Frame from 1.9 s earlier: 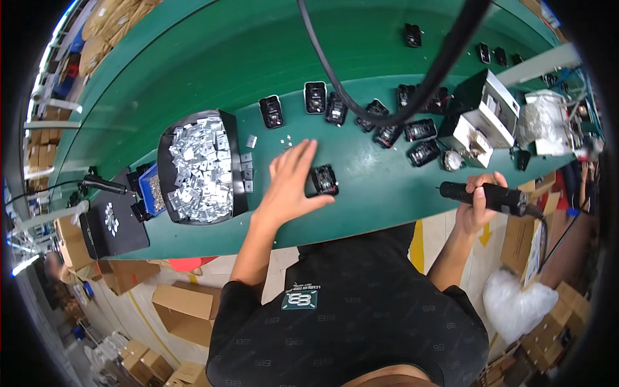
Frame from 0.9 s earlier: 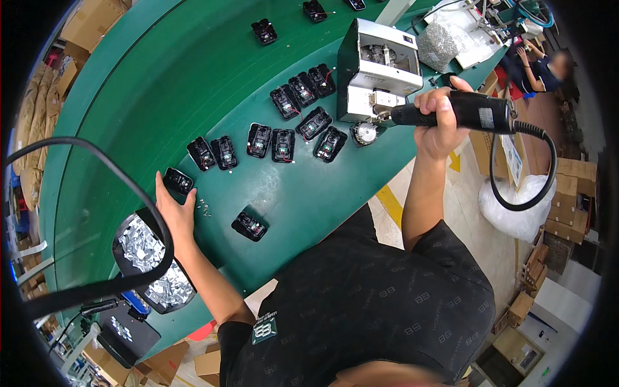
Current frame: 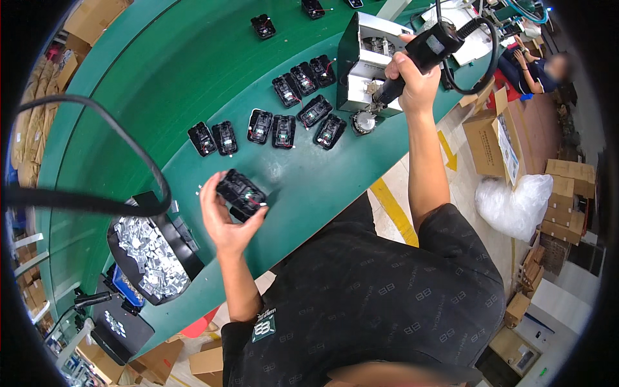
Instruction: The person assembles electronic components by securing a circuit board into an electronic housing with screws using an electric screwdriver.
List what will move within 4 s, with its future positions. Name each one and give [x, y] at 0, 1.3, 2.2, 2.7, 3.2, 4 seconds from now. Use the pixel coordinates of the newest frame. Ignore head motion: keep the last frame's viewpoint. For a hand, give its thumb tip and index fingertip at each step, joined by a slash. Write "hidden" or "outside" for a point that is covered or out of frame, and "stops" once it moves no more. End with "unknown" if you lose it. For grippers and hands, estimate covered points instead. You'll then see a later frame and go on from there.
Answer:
black electric screwdriver: [418, 60] [390, 175] [385, 178] [400, 180] [472, 107] [425, 63]
black housing with circuit board: [241, 192] [304, 184] [300, 184] [302, 185] [309, 177] [305, 168]
left hand: [265, 207]/[216, 174] [322, 203]/[294, 156] [320, 203]/[287, 155] [317, 202]/[290, 159] [325, 200]/[292, 157] [321, 192]/[291, 145]
right hand: [395, 55]/[400, 38] [379, 198]/[379, 146] [371, 206]/[372, 153] [368, 206]/[383, 172] [467, 102]/[472, 73] [402, 61]/[402, 40]

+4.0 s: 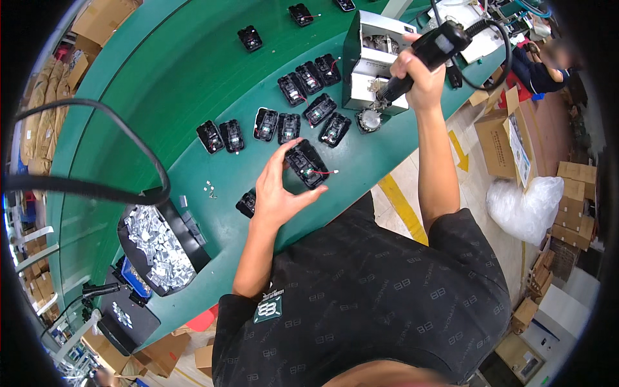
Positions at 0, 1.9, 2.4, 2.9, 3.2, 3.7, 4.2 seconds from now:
black electric screwdriver: [426, 58] [414, 54] [423, 171] [402, 146] [396, 154] [442, 146] [444, 79]
black housing with circuit board: [307, 164] [297, 175] [307, 170] [306, 168] [296, 171] [262, 163] [229, 181]
left hand: [324, 187]/[294, 142] [316, 195]/[284, 152] [326, 190]/[295, 145] [326, 188]/[296, 143] [319, 185]/[287, 146] [283, 181]/[252, 144] [235, 196]/[208, 166]
right hand: [403, 56]/[403, 35] [392, 55]/[394, 41] [414, 188]/[427, 139] [379, 161]/[384, 120] [369, 171]/[382, 141] [464, 163]/[471, 92] [422, 68]/[430, 52]

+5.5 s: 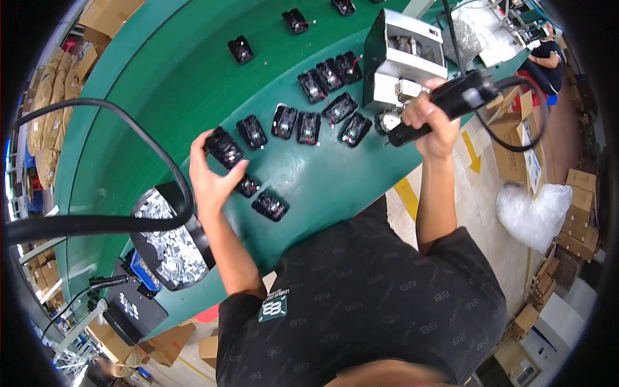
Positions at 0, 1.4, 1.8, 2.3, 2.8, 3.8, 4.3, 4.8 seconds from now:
black electric screwdriver: [445, 106] [434, 176] [433, 170] [477, 94] [455, 84] [458, 172] [431, 148] [433, 163]
black housing with circuit board: [224, 148] [338, 174] [337, 171] [304, 160] [306, 170] [319, 171] [325, 168] [324, 166]
left hand: [242, 162]/[212, 133] [352, 197]/[339, 144] [348, 190]/[338, 144] [322, 181]/[294, 138] [322, 189]/[295, 146] [336, 190]/[309, 144] [342, 190]/[315, 142] [340, 186]/[315, 140]
right hand: [426, 106]/[426, 83] [395, 190]/[410, 150] [379, 188]/[401, 158] [457, 82]/[467, 64] [428, 83]/[434, 65] [462, 194]/[480, 130] [414, 162]/[418, 113] [421, 178]/[431, 132]

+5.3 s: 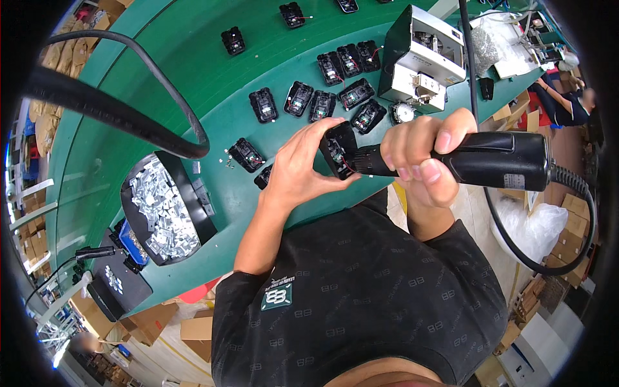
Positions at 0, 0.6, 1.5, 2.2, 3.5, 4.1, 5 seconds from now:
black electric screwdriver: [455, 160] [455, 152] [510, 111] [475, 74] [444, 139] [434, 134] [494, 104]
black housing with circuit board: [340, 150] [335, 151] [317, 146] [300, 151] stops
black housing with circuit board: [263, 104] [263, 104] [263, 104] [263, 104] [325, 138] [331, 140] [316, 148]
left hand: [353, 172]/[341, 120] [352, 173]/[332, 122] [316, 170]/[308, 129] [250, 136]/[225, 85] [329, 162]/[320, 108] [335, 162]/[327, 109] [327, 173]/[311, 120]
right hand: [427, 168]/[446, 143] [443, 184]/[464, 139] [506, 97]/[514, 80] [450, 71]/[453, 53] [418, 148]/[433, 103] [382, 139]/[402, 111] [477, 86]/[488, 72]

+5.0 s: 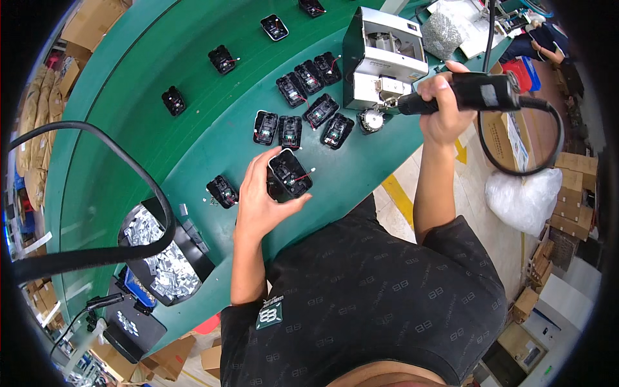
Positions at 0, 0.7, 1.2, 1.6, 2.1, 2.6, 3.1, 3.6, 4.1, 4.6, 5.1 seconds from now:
black electric screwdriver: [459, 95] [437, 71] [403, 74] [420, 151] [395, 141] [392, 159] [465, 96] [429, 66] [426, 55] [445, 107] [422, 156]
black housing with circuit board: [290, 173] [281, 176] [281, 186] [289, 180] [293, 183] [285, 185] [222, 150] [217, 159] stops
black housing with circuit board: [174, 101] [174, 101] [174, 101] [174, 101] [174, 101] [174, 101] [174, 101] [174, 101] [161, 115] [260, 168] [317, 177]
left hand: [305, 196]/[278, 149] [301, 200]/[270, 154] [302, 203]/[270, 160] [312, 196]/[277, 155] [315, 198]/[283, 154] [312, 193]/[274, 158] [234, 165]/[206, 139] [166, 131]/[122, 116] [172, 128]/[145, 110] [286, 184]/[247, 127] [333, 199]/[315, 148]
right hand: [438, 80]/[448, 62] [410, 71]/[415, 51] [376, 79]/[377, 64] [412, 167]/[414, 117] [365, 155]/[368, 112] [358, 189]/[371, 150] [440, 81]/[452, 64] [399, 67]/[408, 48] [396, 58]/[399, 42] [431, 103]/[432, 71] [399, 178]/[404, 124]

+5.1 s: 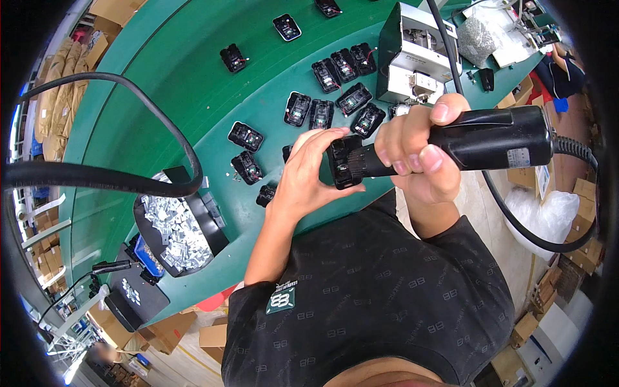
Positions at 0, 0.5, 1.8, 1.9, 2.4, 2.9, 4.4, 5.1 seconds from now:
black electric screwdriver: [455, 143] [452, 147] [468, 81] [460, 70] [453, 47] [470, 140] [448, 153] [473, 79]
black housing with circuit board: [345, 162] [350, 164] [312, 155] [312, 155] [318, 159] [341, 159] [344, 155] [315, 151]
left hand: [358, 186]/[346, 131] [362, 190]/[351, 133] [331, 180]/[305, 132] [330, 179]/[304, 131] [336, 185]/[311, 133] [358, 184]/[334, 130] [361, 180]/[343, 129] [336, 177]/[304, 130]
right hand: [431, 162]/[440, 110] [420, 161]/[435, 124] [441, 66]/[450, 54] [428, 68]/[434, 48] [427, 42]/[433, 34] [478, 146]/[487, 98] [433, 175]/[443, 104] [447, 67]/[456, 54]

